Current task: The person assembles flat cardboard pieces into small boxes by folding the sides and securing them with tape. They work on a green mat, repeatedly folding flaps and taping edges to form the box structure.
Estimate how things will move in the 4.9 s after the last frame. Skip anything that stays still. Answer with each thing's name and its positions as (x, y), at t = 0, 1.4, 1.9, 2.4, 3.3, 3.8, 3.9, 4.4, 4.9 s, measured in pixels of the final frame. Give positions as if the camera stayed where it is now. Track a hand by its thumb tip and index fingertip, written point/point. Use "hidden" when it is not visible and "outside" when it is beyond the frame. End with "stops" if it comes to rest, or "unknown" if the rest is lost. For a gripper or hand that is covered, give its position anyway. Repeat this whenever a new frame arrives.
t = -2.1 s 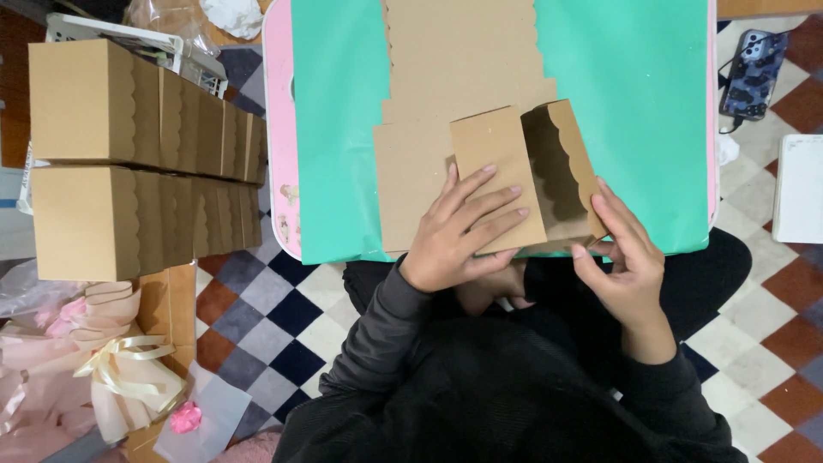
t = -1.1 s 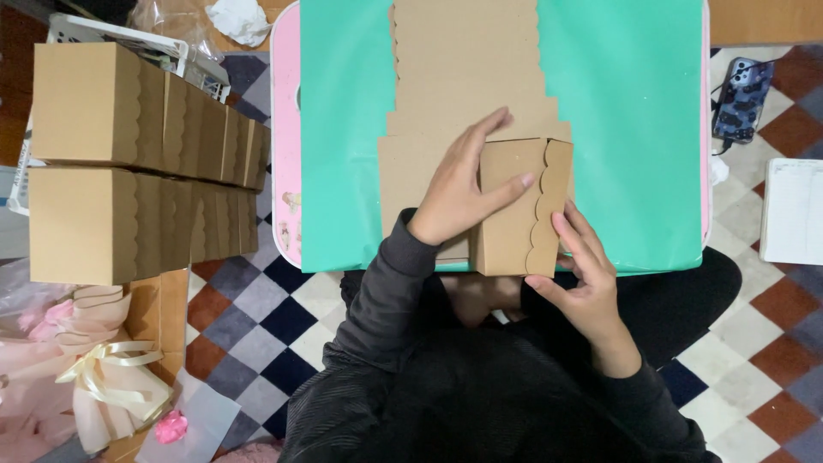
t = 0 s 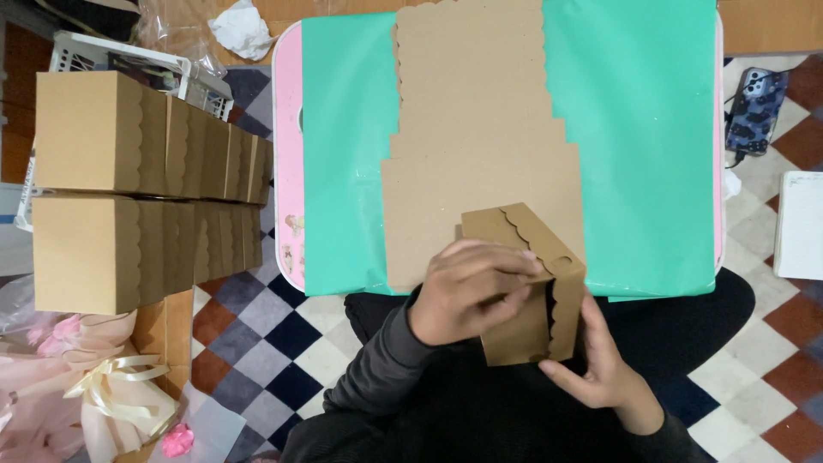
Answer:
folded brown cardboard box: (525, 283) (517, 257) (541, 245) (544, 228) (486, 244) (198, 362) (209, 370) (210, 314) (224, 302)
left hand: (532, 285)/(526, 286) (492, 252)/(481, 201) (529, 315)/(481, 202) (489, 257)/(431, 179) (432, 275)/(387, 188) (194, 407)/(174, 416) (198, 407)/(199, 414) (196, 334)/(204, 333) (163, 369)/(160, 397)
right hand: (546, 364)/(575, 287) (525, 290)/(545, 220) (531, 309)/(601, 241) (529, 312)/(555, 240) (530, 276)/(557, 210) (351, 301)/(353, 258) (326, 326)/(316, 280) (349, 287)/(345, 282) (459, 301)/(439, 255)

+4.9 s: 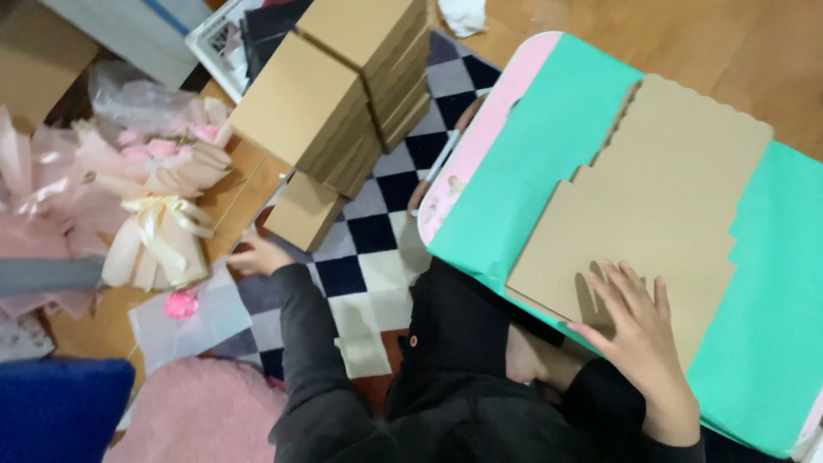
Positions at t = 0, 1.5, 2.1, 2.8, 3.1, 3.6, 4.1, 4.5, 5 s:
scalloped flat cardboard box blank: (649, 212) (667, 198) (657, 201) (679, 207) (686, 204) (676, 246) (656, 227) (645, 222) (648, 220)
left hand: (239, 232)/(220, 254) (607, 242)/(637, 178) (613, 287)/(639, 265) (659, 270)/(672, 265) (652, 270)/(658, 269) (582, 272)/(590, 273) (604, 240)/(586, 187) (584, 238)/(568, 194) (594, 279)/(633, 269)
right hand: (574, 326)/(589, 276) (681, 254)/(705, 232) (642, 277)/(655, 259) (688, 272)/(676, 280) (715, 285)/(697, 287) (739, 366)/(782, 342) (714, 301)/(713, 326) (700, 291)/(728, 314) (620, 267)/(664, 235)

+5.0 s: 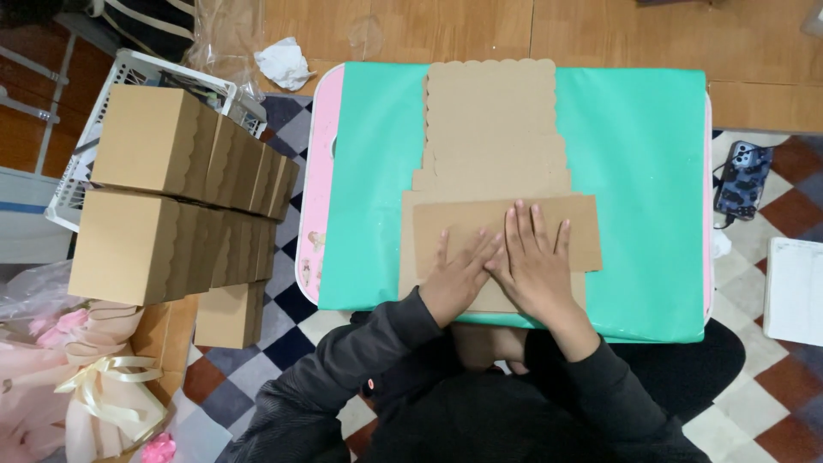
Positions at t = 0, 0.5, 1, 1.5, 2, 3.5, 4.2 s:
scalloped flat cardboard box blank: (502, 199) (499, 202) (500, 202) (505, 203) (499, 198) (501, 227) (511, 275)
left hand: (479, 274)/(505, 251) (455, 303)/(479, 271) (458, 304)/(473, 278) (449, 262)/(435, 201) (469, 259)/(483, 231) (443, 235)/(420, 187) (462, 203)/(469, 199)
right hand: (487, 258)/(511, 212) (505, 263)/(539, 211) (499, 264)/(516, 223) (558, 284)/(622, 213) (552, 238)/(569, 227) (552, 220)/(559, 215) (563, 242)/(552, 241)

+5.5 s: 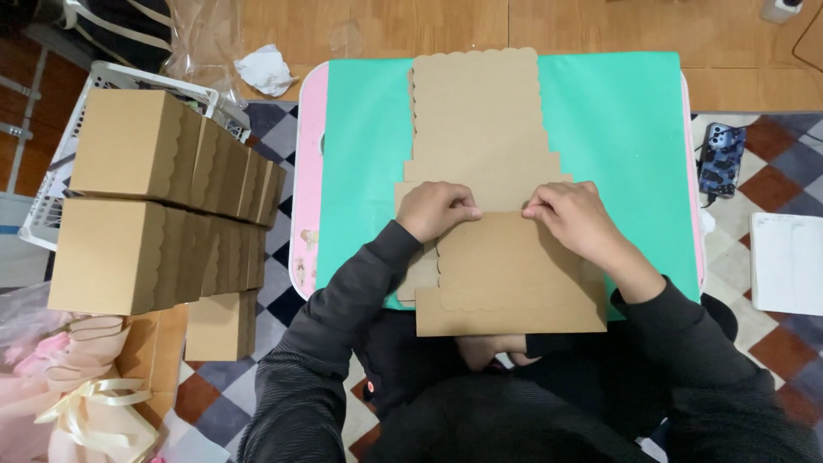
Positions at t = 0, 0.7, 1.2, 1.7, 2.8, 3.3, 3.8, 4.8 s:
scalloped flat cardboard box blank: (511, 268) (499, 262) (502, 257) (500, 273) (487, 236) (492, 231) (492, 234) (455, 164)
left hand: (479, 212)/(469, 212) (462, 207)/(447, 210) (473, 327)/(498, 259) (455, 242)/(493, 220) (484, 170)/(470, 137) (452, 152)/(446, 139) (432, 151)/(419, 116) (359, 185)/(335, 147)
right hand: (526, 212)/(535, 213) (529, 207)/(539, 207) (525, 314)/(508, 269) (551, 226)/(534, 220) (486, 167)/(485, 140) (529, 159)/(524, 137) (545, 161)/(555, 118) (619, 262)/(803, 183)

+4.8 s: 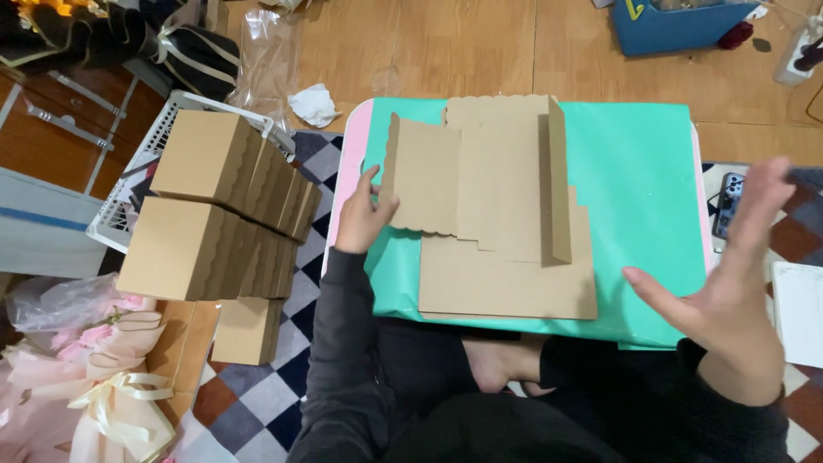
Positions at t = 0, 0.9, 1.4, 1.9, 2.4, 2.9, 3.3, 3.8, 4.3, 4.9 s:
scalloped flat cardboard box blank: (482, 186) (501, 195) (509, 194) (501, 196) (498, 205) (494, 205) (489, 206) (492, 203) (501, 226) (500, 234)
left hand: (395, 199)/(376, 166) (504, 303)/(509, 211) (544, 313)/(550, 220) (557, 284)/(556, 238) (586, 236)/(562, 229) (574, 235)/(562, 203) (571, 242)/(560, 233) (562, 263)/(561, 226) (522, 327)/(530, 262) (505, 337)/(530, 275)
right hand: (631, 268)/(776, 187) (601, 250)/(605, 223) (635, 265)/(582, 219) (613, 260)/(589, 234) (591, 236)/(614, 240) (587, 233)/(610, 241) (591, 240)/(602, 240) (575, 235)/(617, 224) (541, 331)/(553, 262) (555, 329)/(554, 279)

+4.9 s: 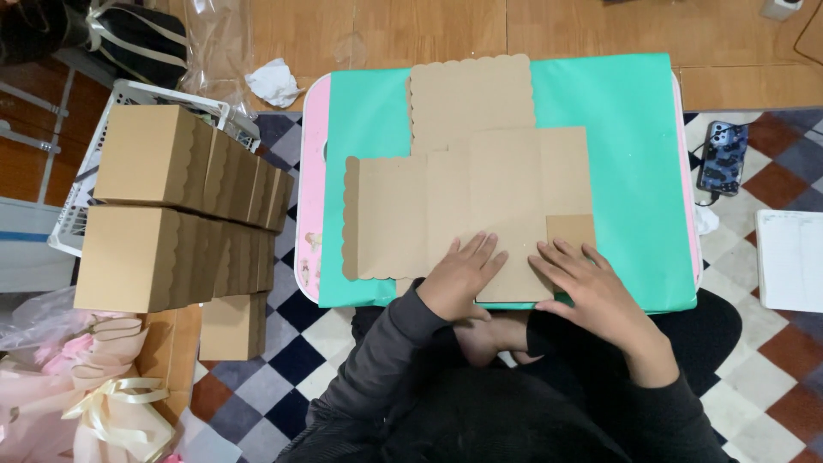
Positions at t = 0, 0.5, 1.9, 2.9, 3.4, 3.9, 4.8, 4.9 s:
scalloped flat cardboard box blank: (473, 213) (474, 213) (472, 209) (472, 210) (500, 216) (501, 214) stops
left hand: (485, 319)/(507, 254) (500, 256)/(489, 248) (520, 319)/(522, 240) (447, 302)/(467, 253) (477, 304)/(491, 263) (489, 288)/(494, 265) (498, 319)/(491, 263) (490, 308)/(489, 260)
right hand: (535, 308)/(531, 257) (541, 252)/(551, 233) (524, 244)/(530, 246) (492, 259)/(504, 253) (499, 312)/(501, 264) (508, 295)/(501, 260) (489, 254)/(514, 245) (489, 256)/(514, 241)

